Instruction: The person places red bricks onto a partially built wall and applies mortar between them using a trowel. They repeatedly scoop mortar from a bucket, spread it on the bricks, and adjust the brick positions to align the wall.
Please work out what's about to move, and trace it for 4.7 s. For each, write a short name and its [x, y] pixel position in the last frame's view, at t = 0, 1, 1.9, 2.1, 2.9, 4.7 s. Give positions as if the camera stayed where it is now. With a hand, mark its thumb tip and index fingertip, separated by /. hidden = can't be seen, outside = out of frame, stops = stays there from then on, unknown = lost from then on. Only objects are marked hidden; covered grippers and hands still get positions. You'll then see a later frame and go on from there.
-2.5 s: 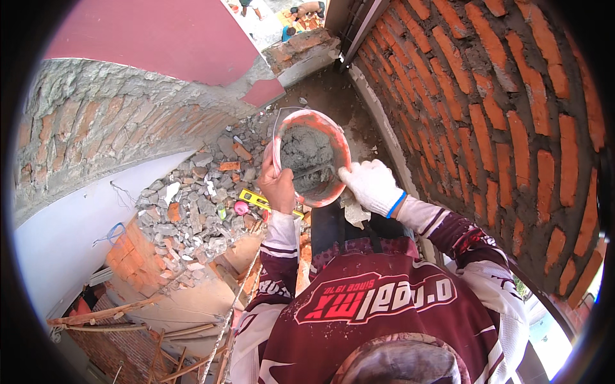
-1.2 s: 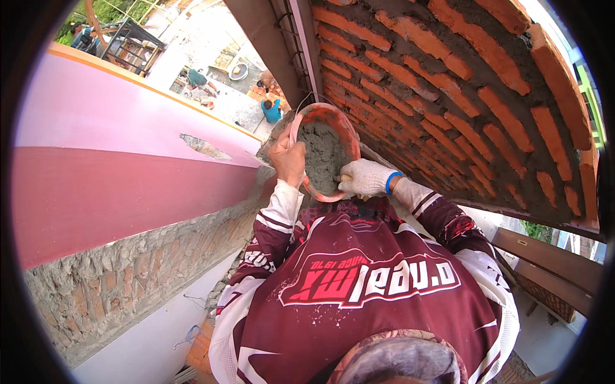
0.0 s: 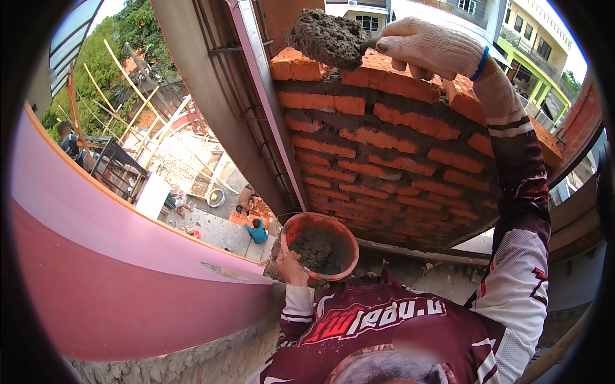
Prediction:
orange mortar bucket: [319, 247] [314, 253] [339, 239] [338, 235] [317, 258] [342, 235]
steel masonry trowel: [344, 41] [368, 127] [354, 257] [358, 230] [387, 22] [356, 249]
left hand: [295, 254]/[292, 243] [292, 257]/[286, 243] [315, 238]/[313, 224] [307, 238]/[307, 225] [293, 264]/[287, 250] [315, 234]/[311, 216]
right hand: [385, 45]/[397, 59] [415, 148]/[412, 136] [371, 261]/[373, 263] [385, 232]/[385, 232] [429, 60]/[430, 48] [375, 256]/[374, 253]

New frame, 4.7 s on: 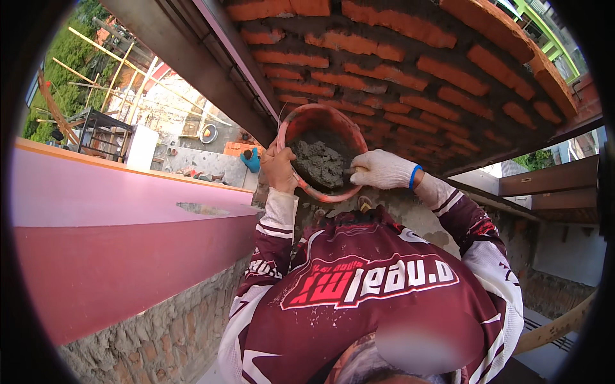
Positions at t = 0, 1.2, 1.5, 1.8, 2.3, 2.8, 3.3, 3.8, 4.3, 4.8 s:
orange mortar bucket: [322, 153] [310, 159] [318, 150] [345, 156] [364, 159] [362, 155] [356, 160] [334, 180] [345, 169] [334, 174]
steel masonry trowel: [336, 169] [334, 129] [331, 153] [346, 182] [386, 145] [374, 179] outside outside [367, 6] [470, 22]
left hand: [290, 153]/[287, 134] [283, 157]/[276, 134] [289, 144]/[286, 150] [319, 148]/[312, 157] [340, 154]/[343, 149] [329, 150]/[332, 145] [320, 165]/[317, 143] [305, 181]/[302, 168] [316, 169]/[310, 154] [306, 175]/[301, 161]
right hand: [357, 178]/[357, 174] [361, 149]/[364, 139] [361, 171]/[361, 164] [360, 192]/[361, 191] [403, 164]/[405, 159] [397, 189]/[396, 189] [501, 7]/[493, 12] [516, 8]/outside [384, 64]/[399, 45] [462, 66]/[456, 59]

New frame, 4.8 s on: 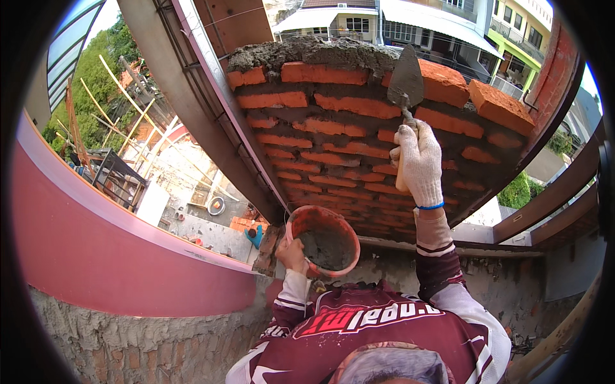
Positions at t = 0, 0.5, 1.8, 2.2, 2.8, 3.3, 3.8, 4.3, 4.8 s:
orange mortar bucket: [323, 241] [312, 226] [295, 238] [296, 242] [295, 246] [301, 240] [301, 243] [292, 248] [286, 243]
steel masonry trowel: [406, 90] [326, 205] [290, 93] [307, 65] [328, 28] [392, 29] [339, 35] [327, 47] [286, 76]
left hand: [299, 241]/[295, 230] [288, 229]/[288, 222] [272, 240]/[268, 226] [273, 245]/[268, 230] [273, 247]/[272, 243] [277, 241]/[273, 228] [279, 247]/[274, 232] [272, 251]/[269, 241] [267, 245]/[261, 234]
right hand: [403, 130]/[400, 126] [344, 223]/[349, 216] [292, 137]/[297, 126] [328, 108]/[330, 90] [369, 31]/[360, 20] [443, 42]/[429, 27] [371, 39]/[370, 36] [352, 80]/[357, 80] [273, 112]/[279, 106]

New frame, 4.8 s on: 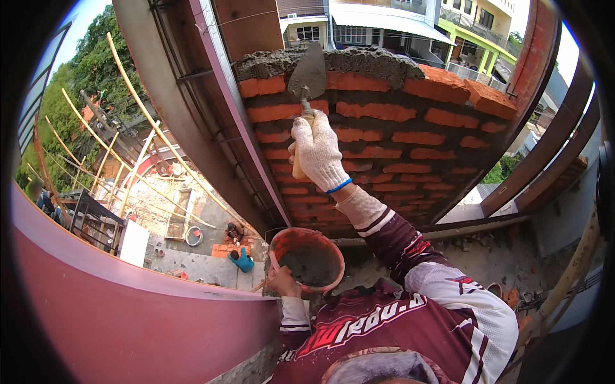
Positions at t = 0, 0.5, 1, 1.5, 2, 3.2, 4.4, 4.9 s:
orange mortar bucket: [307, 260] [315, 261] [347, 238] [379, 239] [392, 238] [396, 237] [390, 233] [386, 239]
steel masonry trowel: [307, 84] [275, 142] [345, 240] [383, 220] [390, 252] [407, 227] [396, 253] [452, 90]
left hand: [287, 267]/[278, 256] [294, 265]/[286, 254] [321, 243]/[321, 243] [354, 231]/[351, 236] [375, 230]/[371, 235] [376, 233]/[371, 239] [365, 232]/[363, 237] [359, 243]/[357, 248]
right hand: [297, 123]/[300, 117] [290, 181]/[294, 167] [367, 250]/[367, 247] [397, 227]/[397, 224] [403, 261]/[403, 259] [423, 236]/[424, 232] [413, 258]/[413, 264] [478, 102]/[474, 111]

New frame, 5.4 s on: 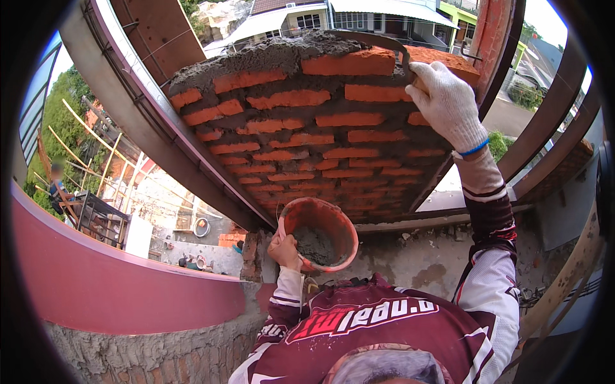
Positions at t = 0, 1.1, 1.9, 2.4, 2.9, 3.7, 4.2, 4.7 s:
orange mortar bucket: [318, 234] [342, 229] [349, 222] [363, 195] [346, 223] [347, 222] [347, 209] [360, 205]
steel masonry trowel: [382, 44] [337, 250] [341, 244] [381, 167] [406, 34] [412, 37] [383, 181] [368, 208]
left hand: [290, 238]/[284, 226] [323, 222]/[313, 228] [325, 213]/[318, 218] [323, 197]/[321, 192] [314, 224]/[305, 230] [314, 219]/[313, 216] [316, 209]/[317, 210] [342, 206]/[335, 212]
right hand: [412, 86]/[416, 72] [347, 258]/[351, 259] [354, 255]/[356, 259] [411, 180]/[414, 188] [429, 55]/[432, 46] [460, 61]/[459, 56] [409, 202]/[413, 191] [375, 230]/[376, 223]

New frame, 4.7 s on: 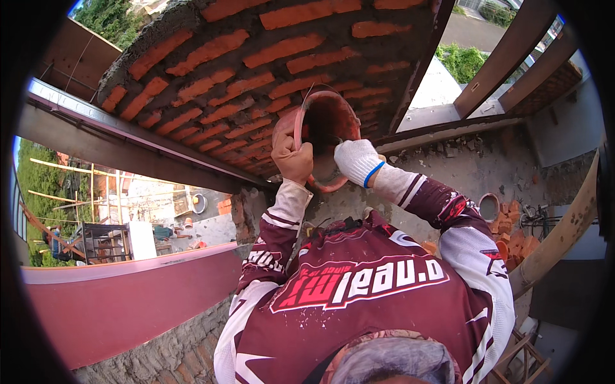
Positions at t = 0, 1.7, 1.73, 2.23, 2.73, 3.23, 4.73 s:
orange mortar bucket: [322, 139] [324, 144] [325, 141] [329, 146] [318, 132] [324, 148] [316, 175]
steel masonry trowel: [334, 140] [321, 124] [324, 119] [339, 155] [335, 124] [314, 175] outside
left hand: [302, 145]/[296, 153] [301, 139]/[302, 141] [301, 138]/[303, 139] [308, 152]/[295, 159] [287, 145]/[277, 155] [299, 149]/[288, 156] [282, 186]/[280, 172]
right hand: [347, 162]/[347, 155] [333, 146]/[334, 139] [336, 146]/[337, 138] [347, 175]/[352, 173] [354, 143]/[354, 135] [327, 190]/[335, 190] outside

